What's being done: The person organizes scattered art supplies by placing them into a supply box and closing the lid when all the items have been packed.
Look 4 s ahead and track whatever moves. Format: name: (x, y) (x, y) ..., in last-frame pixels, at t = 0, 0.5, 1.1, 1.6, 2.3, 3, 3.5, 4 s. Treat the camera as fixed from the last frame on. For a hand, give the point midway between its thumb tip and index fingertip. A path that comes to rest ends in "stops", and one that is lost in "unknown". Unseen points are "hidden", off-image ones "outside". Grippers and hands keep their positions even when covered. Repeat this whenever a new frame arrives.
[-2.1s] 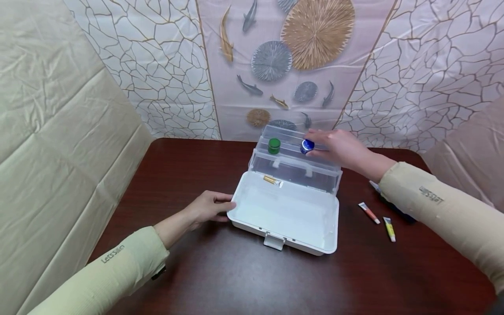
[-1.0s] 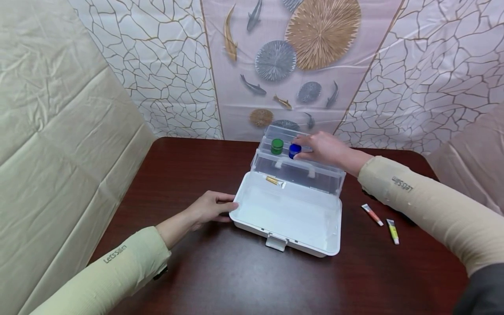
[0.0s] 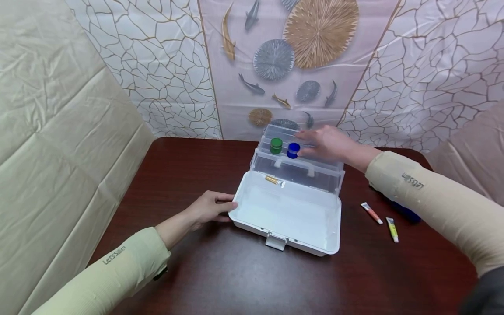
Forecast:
right hand: (301, 145) (325, 139) (349, 148) (366, 162) (371, 184) (372, 200) (371, 209) (371, 210)

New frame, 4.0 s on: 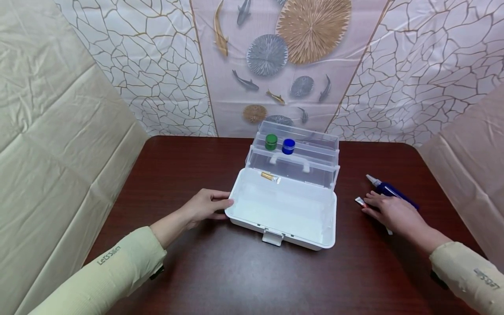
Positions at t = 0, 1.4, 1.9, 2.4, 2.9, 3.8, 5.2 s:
red-orange paint tube: (365, 206) (362, 204) (362, 203) (361, 193) (354, 181) (324, 175) (289, 184)
right hand: (366, 204) (367, 203) (366, 202) (366, 194) (360, 182) (330, 175) (298, 188)

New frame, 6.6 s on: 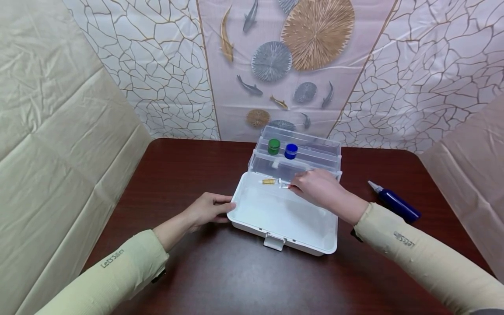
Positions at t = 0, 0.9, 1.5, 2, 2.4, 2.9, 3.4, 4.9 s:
right hand: (298, 189) (296, 186) (294, 187) (294, 187) (297, 187) (315, 186) (333, 181) (387, 184)

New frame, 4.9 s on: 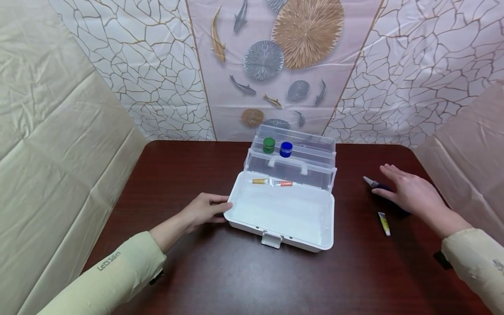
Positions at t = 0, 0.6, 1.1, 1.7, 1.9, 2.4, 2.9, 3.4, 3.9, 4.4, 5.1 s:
dark blue squeeze bottle with nozzle: (386, 192) (386, 192) (382, 191) (382, 191) (383, 192) (382, 193) (382, 190) (376, 179) (359, 174) (344, 177) (315, 186)
right hand: (381, 180) (382, 186) (383, 188) (384, 190) (383, 191) (383, 192) (382, 189) (374, 174) (361, 169) (342, 170) (311, 179)

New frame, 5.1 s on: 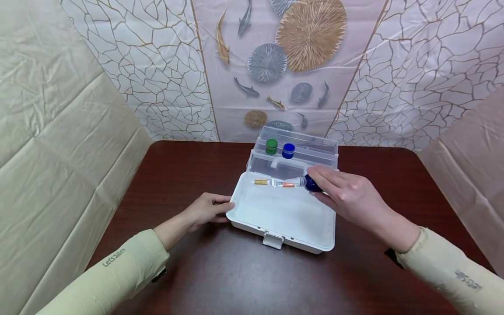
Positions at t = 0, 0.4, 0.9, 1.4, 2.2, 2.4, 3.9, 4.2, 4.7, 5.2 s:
dark blue squeeze bottle with nozzle: (313, 184) (300, 189) (287, 196) (281, 206) (278, 210) (277, 211) (272, 217) (271, 217) (272, 218) (278, 220)
right hand: (312, 181) (300, 187) (287, 193) (279, 203) (276, 209) (276, 210) (276, 221) (276, 221) (273, 217) (273, 211)

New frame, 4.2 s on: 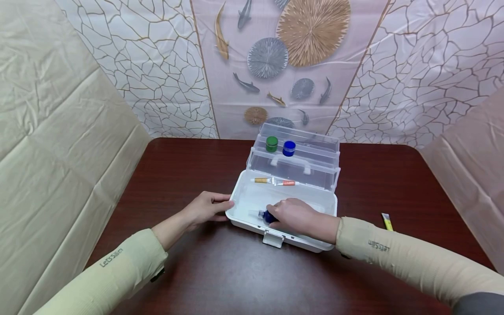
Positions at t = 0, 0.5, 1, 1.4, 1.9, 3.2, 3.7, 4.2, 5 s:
right hand: (276, 220) (274, 216) (274, 210) (284, 203) (304, 194) (373, 197) (384, 209) (389, 220) (388, 225)

